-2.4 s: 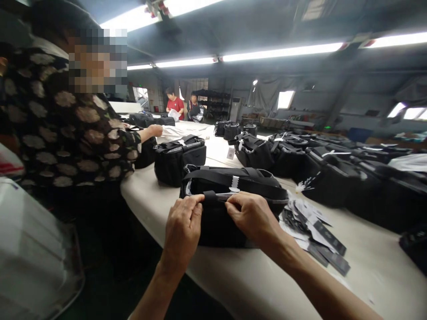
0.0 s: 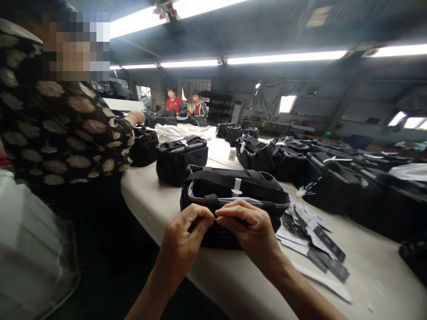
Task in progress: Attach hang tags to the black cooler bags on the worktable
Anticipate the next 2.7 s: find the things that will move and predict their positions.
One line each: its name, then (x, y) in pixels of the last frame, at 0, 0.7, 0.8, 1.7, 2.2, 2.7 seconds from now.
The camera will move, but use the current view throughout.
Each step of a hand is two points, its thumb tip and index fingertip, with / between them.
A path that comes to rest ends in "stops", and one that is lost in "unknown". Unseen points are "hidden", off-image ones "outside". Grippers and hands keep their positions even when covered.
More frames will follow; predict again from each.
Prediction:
left hand: (212, 216)/(212, 221) (209, 216)/(211, 221) (211, 216)/(212, 222) (208, 218)/(210, 223) (208, 221)/(210, 229) (195, 201)/(200, 193)
right hand: (218, 219)/(216, 216) (214, 219)/(214, 217) (214, 219)/(215, 217) (212, 221)/(212, 217) (212, 224)/(213, 228) (210, 206)/(201, 199)

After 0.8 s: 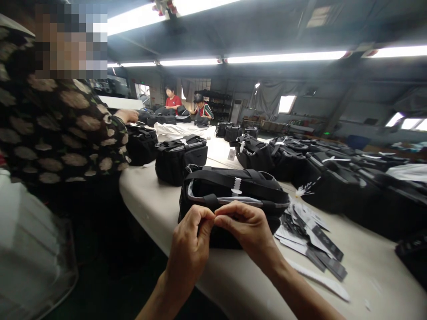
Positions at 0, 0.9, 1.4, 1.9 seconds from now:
left hand: (211, 216)/(212, 222) (207, 217)/(210, 223) (207, 221)/(209, 228) (194, 200)/(200, 192)
right hand: (214, 219)/(215, 217) (212, 221)/(212, 217) (212, 224)/(213, 228) (210, 206)/(200, 198)

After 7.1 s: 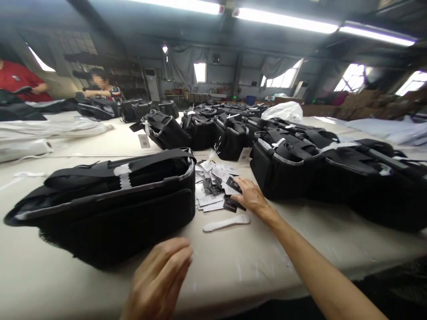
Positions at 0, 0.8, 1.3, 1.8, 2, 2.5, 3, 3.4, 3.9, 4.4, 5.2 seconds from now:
black cooler bag: (113, 209) (113, 209) (113, 209) (113, 209) (113, 209) (113, 209) (116, 219) (121, 220) (124, 218) (124, 218) (110, 221)
paper hang tag: (234, 185) (232, 198) (233, 215) (243, 218) (263, 237) (211, 230) hidden hidden hidden hidden (135, 251)
left hand: (191, 255)/(205, 246) (226, 190)/(226, 190) (227, 196)/(227, 195) (221, 162)/(223, 165) (215, 161)/(221, 163) (135, 238)/(144, 229) (60, 219)/(72, 207) (66, 217)/(82, 203) (72, 220)/(71, 207) (54, 214)/(66, 210) (69, 231)/(73, 234)
right hand: (233, 196)/(233, 182) (233, 210)/(230, 188) (217, 174)/(218, 177) (228, 188)/(223, 189) (230, 200)/(228, 204) (180, 205)/(181, 210) (134, 201)/(135, 207) (111, 202)/(112, 209) (115, 200)/(99, 205) (99, 207)/(86, 212) (118, 229)/(131, 215)

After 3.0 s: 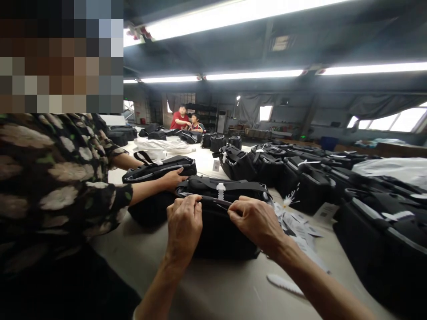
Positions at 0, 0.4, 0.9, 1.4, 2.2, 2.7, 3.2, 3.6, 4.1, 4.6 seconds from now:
left hand: (198, 203)/(201, 198) (198, 203)/(204, 198) (198, 206)/(201, 198) (195, 199)/(198, 198) (213, 212)/(209, 215) (216, 218)/(216, 226) (214, 217)/(213, 224) (217, 216)/(214, 223) (216, 216)/(214, 223) (219, 222)/(217, 228)
right hand: (232, 210)/(230, 215) (217, 205)/(215, 209) (221, 204)/(212, 203) (212, 204)/(206, 204) (235, 224)/(235, 219) (221, 221)/(219, 220) (217, 219)/(217, 219) (216, 217)/(217, 218) (216, 221)/(212, 221) (219, 221)/(223, 221)

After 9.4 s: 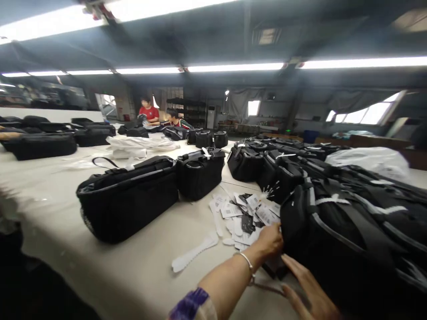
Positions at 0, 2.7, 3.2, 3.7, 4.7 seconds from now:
paper hang tag: hidden hidden (250, 219) (255, 238) (238, 286)

